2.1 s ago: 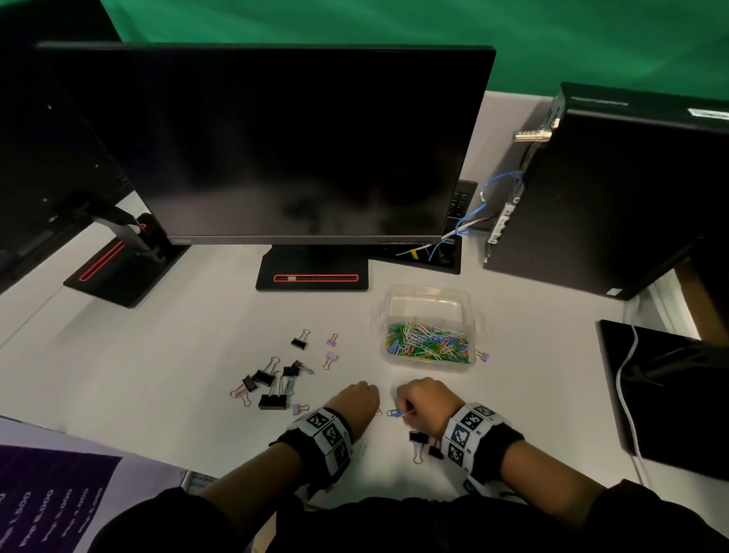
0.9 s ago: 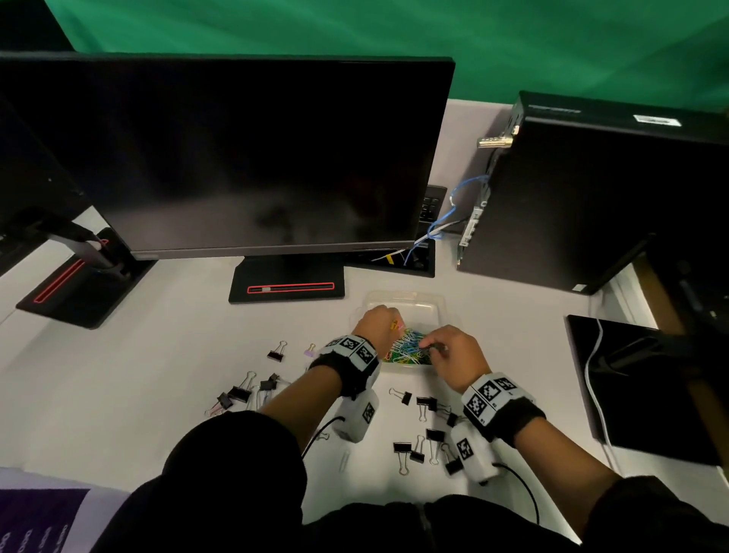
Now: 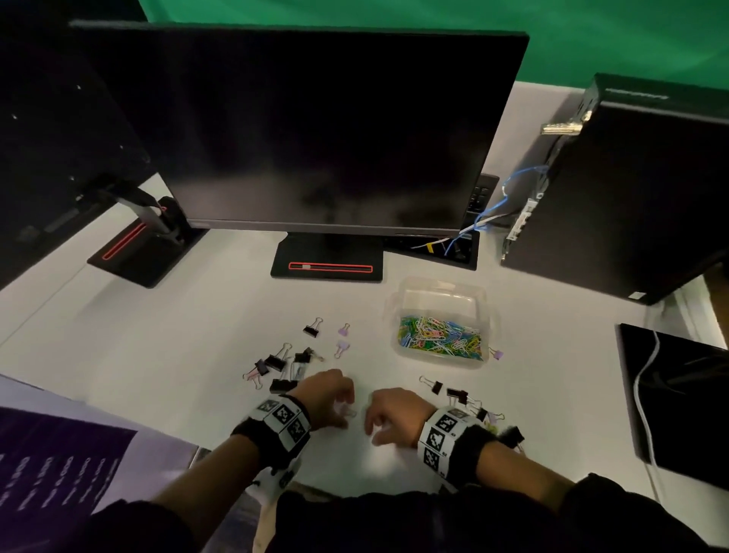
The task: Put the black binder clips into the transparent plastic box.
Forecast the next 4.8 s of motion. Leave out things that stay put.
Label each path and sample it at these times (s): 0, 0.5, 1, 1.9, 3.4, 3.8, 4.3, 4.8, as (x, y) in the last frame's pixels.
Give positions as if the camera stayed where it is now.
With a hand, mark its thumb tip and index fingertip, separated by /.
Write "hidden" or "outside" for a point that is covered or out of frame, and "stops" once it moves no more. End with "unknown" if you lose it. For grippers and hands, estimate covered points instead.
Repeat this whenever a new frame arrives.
large black binder clip: (282, 385) (282, 385) (282, 385) hidden (293, 393) (313, 391) (368, 358) (383, 405)
left hand: (348, 420)/(350, 400) (327, 391)/(339, 378) (296, 362)/(288, 370) (341, 350)/(337, 359) (304, 397)/(299, 380) (320, 393)/(320, 380) (312, 391)/(311, 378) (262, 377)/(252, 360)
right hand: (375, 441)/(368, 431) (403, 392)/(400, 391) (458, 336)/(461, 334) (484, 406)/(473, 400) (417, 389)/(422, 388) (337, 394)/(341, 378) (369, 362)/(366, 356) (394, 402)/(394, 399)

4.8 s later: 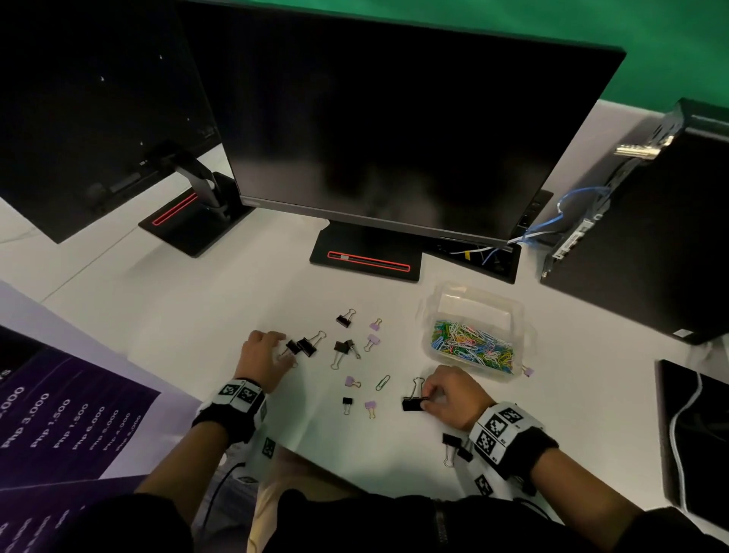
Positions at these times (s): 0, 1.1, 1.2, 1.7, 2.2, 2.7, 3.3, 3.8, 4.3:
large black binder clip: (412, 404) (418, 414) (418, 414) (418, 414) (424, 415) (410, 410) (383, 396) (309, 335) hidden
large black binder clip: hidden hidden hidden hidden (511, 416) (522, 416) (508, 421) (497, 426) (493, 430)
black binder clip: (293, 347) (319, 377) stops
left hand: (293, 359)/(284, 340) (320, 378)/(326, 365) (323, 369)/(318, 345) (352, 350)/(353, 327) (422, 441)/(443, 409) (416, 422)/(423, 397) (400, 405)/(397, 394) (312, 320)/(323, 323) (323, 349)/(306, 333)
right hand: (421, 402)/(421, 399) (390, 387)/(390, 385) (393, 386)/(393, 387) (478, 338)/(475, 340) (514, 431)/(504, 403) (505, 429)/(519, 401) (480, 441)/(455, 418) (483, 443)/(471, 420) (481, 437)/(479, 423)

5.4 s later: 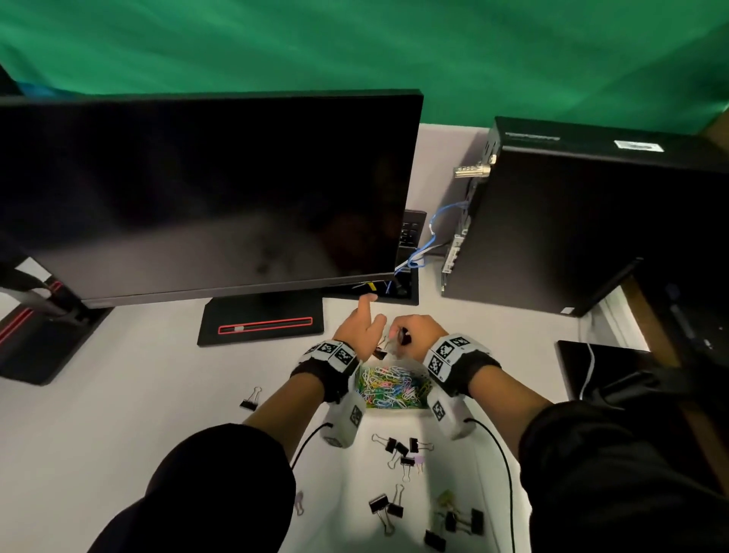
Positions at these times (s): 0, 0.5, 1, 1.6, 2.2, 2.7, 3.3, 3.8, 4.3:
large black binder clip: (404, 336) (398, 341) (392, 345) stops
black binder clip: (249, 444) (249, 444) (249, 444) (249, 444) (249, 444) (305, 463) hidden hidden hidden
black binder clip: (378, 503) (378, 503) (378, 503) (378, 503) (378, 503) (378, 503) (350, 480) hidden hidden
black binder clip: (434, 540) (434, 540) (434, 540) (434, 540) (434, 540) (397, 523) hidden hidden hidden
left hand: (380, 313)/(374, 296) (385, 318)/(390, 302) (282, 371)/(283, 349) (320, 457)/(300, 408) (253, 497)/(230, 422) (310, 526)/(298, 430) (347, 495)/(341, 437) (336, 465)/(335, 430) (336, 460)/(340, 447)
right hand: (402, 348)/(391, 342) (433, 349)/(412, 339) (454, 396)/(449, 377) (408, 461)/(399, 419) outside/(451, 453) (382, 548)/(383, 437) (346, 512)/(352, 439) (359, 488)/(359, 450) (384, 459)/(383, 465)

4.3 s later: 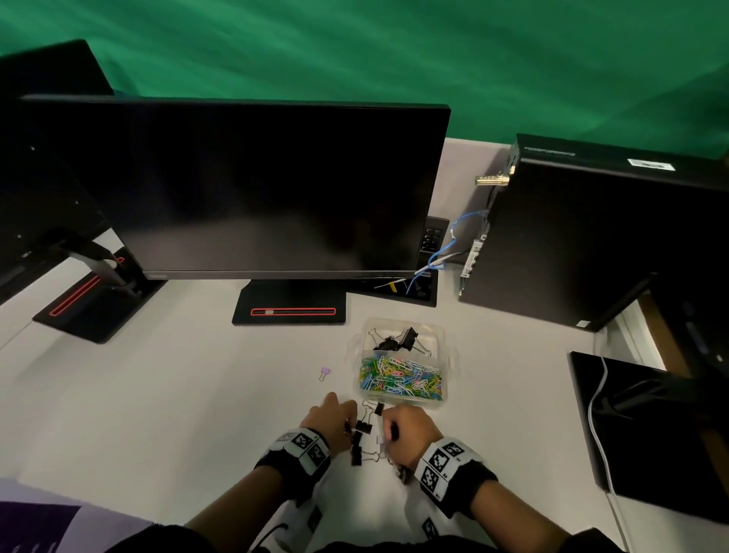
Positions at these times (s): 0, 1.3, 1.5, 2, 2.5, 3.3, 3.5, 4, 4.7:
left hand: (348, 435)/(353, 424) (360, 388)/(364, 372) (386, 344)/(388, 331) (336, 329)/(359, 318) (343, 422)/(343, 391) (356, 491)/(357, 423) (353, 484)/(354, 436) (347, 468)/(348, 450) (343, 455)/(346, 442)
right hand: (392, 439)/(391, 441) (432, 324)/(421, 327) (430, 347)/(422, 349) (404, 410)/(392, 413) (381, 450)/(363, 430) (349, 496)/(359, 428) (353, 491)/(358, 436) (366, 466)/(362, 447) (404, 359)/(400, 355)

